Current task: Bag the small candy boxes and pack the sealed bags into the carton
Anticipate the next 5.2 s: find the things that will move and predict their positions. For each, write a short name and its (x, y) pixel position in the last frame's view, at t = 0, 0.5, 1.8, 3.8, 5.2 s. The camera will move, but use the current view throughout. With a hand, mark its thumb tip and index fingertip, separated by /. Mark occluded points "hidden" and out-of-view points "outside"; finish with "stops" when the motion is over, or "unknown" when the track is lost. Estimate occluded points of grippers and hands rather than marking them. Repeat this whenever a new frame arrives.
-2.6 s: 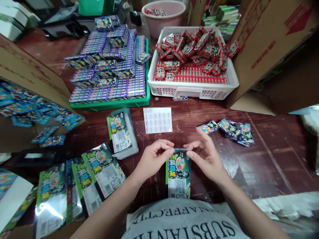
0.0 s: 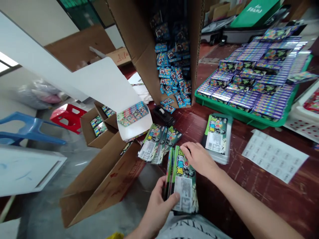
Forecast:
green printed candy bag: (183, 181) (187, 185) outside hidden hidden
bunch of filled green candy bags: (172, 175) (176, 168) outside hidden hidden
green printed candy bag: (217, 134) (217, 134) (217, 134) (217, 134) (250, 184)
left hand: (177, 191)/(173, 178) (188, 216)/(187, 185) outside/(292, 191) unknown
right hand: (183, 148)/(183, 148) (200, 163)/(199, 148) outside/(298, 212) (206, 162)/(204, 148) (289, 185)/(292, 166)

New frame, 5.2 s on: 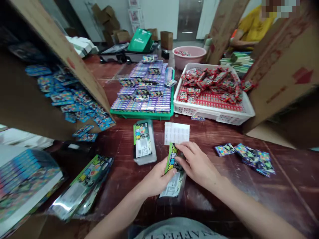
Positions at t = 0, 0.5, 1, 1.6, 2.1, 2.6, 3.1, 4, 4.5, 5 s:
green printed candy bag: (173, 171) (191, 183) (183, 171) (178, 167) (180, 176) (173, 170) stops
small purple candy box: (198, 118) (198, 118) (198, 116) (203, 133) (203, 133) (203, 133) (204, 131) (218, 165) (215, 164) (215, 164)
left hand: (178, 169)/(181, 156) (194, 191)/(195, 172) (188, 168)/(185, 168) (176, 158)/(176, 155) (178, 180)/(174, 171) (104, 128)/(96, 132) unknown
right hand: (180, 159)/(177, 146) (200, 177)/(199, 177) (192, 117)/(212, 116) (185, 159)/(184, 151) (186, 163)/(185, 166) (181, 132)/(183, 132) (201, 134)/(208, 126) (220, 181)/(217, 151) (269, 108)/(298, 99) (288, 113)/(293, 113)

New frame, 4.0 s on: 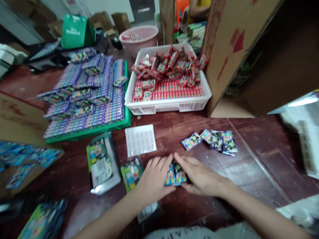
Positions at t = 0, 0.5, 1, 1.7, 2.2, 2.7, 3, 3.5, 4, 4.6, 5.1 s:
green printed candy bag: (139, 187) (139, 187) (139, 187) (139, 187) (139, 187) (140, 189) (141, 199) (137, 208) (140, 205) stops
small blue candy box: (169, 175) (169, 174) (168, 173) (168, 173) (168, 173) (168, 173) (168, 173) (168, 183) (165, 198) (166, 195) (165, 201)
small purple candy box: (180, 173) (179, 171) (179, 171) (179, 171) (179, 171) (179, 171) (179, 171) (179, 187) (177, 196) (179, 194) (177, 199)
small red candy box: hidden hidden (148, 87) (206, 178) (201, 174) (199, 181) stops
small green candy box: hidden hidden (237, 89) (223, 182) (226, 186) (218, 179) (213, 181) stops
left hand: (174, 194)/(174, 161) (159, 96)/(154, 81) (149, 92)/(143, 78) (209, 201)/(210, 164) (204, 192)/(203, 165) (131, 214)/(155, 196) (144, 225)/(161, 204) (154, 215)/(150, 187) (156, 220)/(153, 185) (152, 184)/(153, 183) (146, 221)/(145, 188)
right hand: (185, 190)/(175, 159) (221, 91)/(243, 75) (235, 93)/(240, 92) (223, 198)/(218, 167) (229, 181)/(233, 174) (215, 196)/(214, 163) (183, 203)/(174, 166) (173, 195)/(166, 172) (172, 208)/(162, 188) (174, 207)/(164, 187) (171, 215)/(162, 192)

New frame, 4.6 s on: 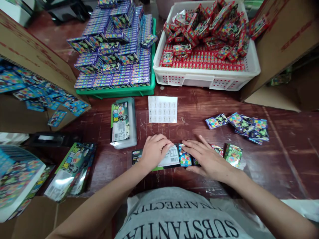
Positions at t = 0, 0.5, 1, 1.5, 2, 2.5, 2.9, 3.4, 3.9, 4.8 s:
green printed candy bag: (157, 157) (156, 158) (157, 155) (161, 155) (158, 152) (161, 153) (161, 153) (162, 150) (160, 151) (162, 152)
small purple candy box: (195, 158) (192, 161) (201, 156) (191, 158) (190, 153) (188, 153) hidden hidden hidden hidden
small red candy box: (217, 151) (217, 151) (217, 151) (217, 151) (217, 151) (202, 155) (193, 154) (190, 149) (186, 150) hidden
small green candy box: (233, 155) (233, 155) (233, 155) (233, 155) (233, 155) (233, 155) (233, 155) (219, 147) (199, 148) (196, 150)
left hand: (171, 144)/(170, 145) (161, 171)/(163, 146) (163, 168)/(167, 145) (170, 169)/(176, 146) (170, 165)/(172, 142) (171, 166)/(175, 143) (173, 166)/(177, 142) (172, 161)/(175, 140) (169, 163)/(173, 141) (170, 165)/(173, 139)
right hand: (188, 167)/(182, 150) (185, 172)/(179, 153) (201, 175)/(202, 143) (194, 168)/(187, 149) (193, 163)/(191, 144) (207, 167)/(201, 144) (197, 164)/(192, 147) (224, 160)/(221, 139) (204, 160)/(199, 146) (205, 165)/(194, 148)

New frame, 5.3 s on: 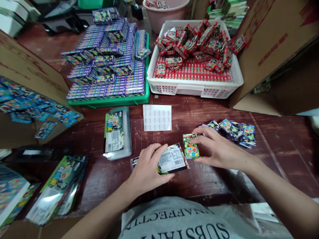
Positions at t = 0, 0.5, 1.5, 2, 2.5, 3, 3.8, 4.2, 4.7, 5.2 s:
green printed candy bag: (160, 161) (154, 160) (163, 174) (164, 172) (166, 173) (166, 170) (160, 156) (160, 156) (163, 162) (164, 168)
small green candy box: (191, 146) (184, 152) hidden hidden hidden hidden hidden hidden hidden hidden
white sticker sheet: (158, 118) (158, 118) (158, 118) (158, 118) (158, 118) (158, 118) (159, 128) (159, 127) (153, 122) (153, 122)
left hand: (167, 173)/(167, 147) (161, 171)/(162, 143) (157, 156)/(158, 148) (156, 148)/(158, 143) (163, 147)/(164, 149) (166, 150)/(167, 148) (143, 109)/(147, 114) (143, 109)/(148, 115) (161, 147)/(166, 139) (162, 147)/(167, 147)
right hand: (197, 159)/(190, 145) (194, 164)/(182, 147) (174, 152)/(173, 140) (176, 151)/(173, 140) (174, 147)/(174, 150) (180, 149)/(175, 148) (147, 110)/(148, 111) (146, 105)/(143, 94) (170, 131)/(168, 114) (169, 146)/(167, 123)

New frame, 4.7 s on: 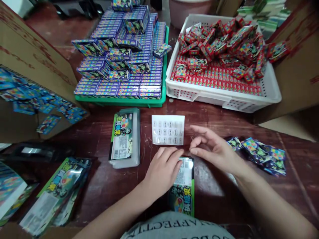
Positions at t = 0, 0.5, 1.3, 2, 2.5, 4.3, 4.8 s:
green printed candy bag: (182, 186) (185, 196) (179, 159) (186, 208) (188, 209) (164, 200) (24, 221)
left hand: (178, 163)/(184, 154) (180, 164)/(185, 164) (154, 152)/(143, 135) (176, 179)/(173, 162) (174, 168)/(174, 155) (183, 220)/(156, 165) (56, 211)/(32, 189)
right hand: (195, 150)/(192, 127) (188, 164)/(187, 136) (230, 169)/(250, 151) (193, 174)/(208, 149) (200, 171)/(217, 145) (177, 165)/(176, 157) (122, 180)/(112, 174)

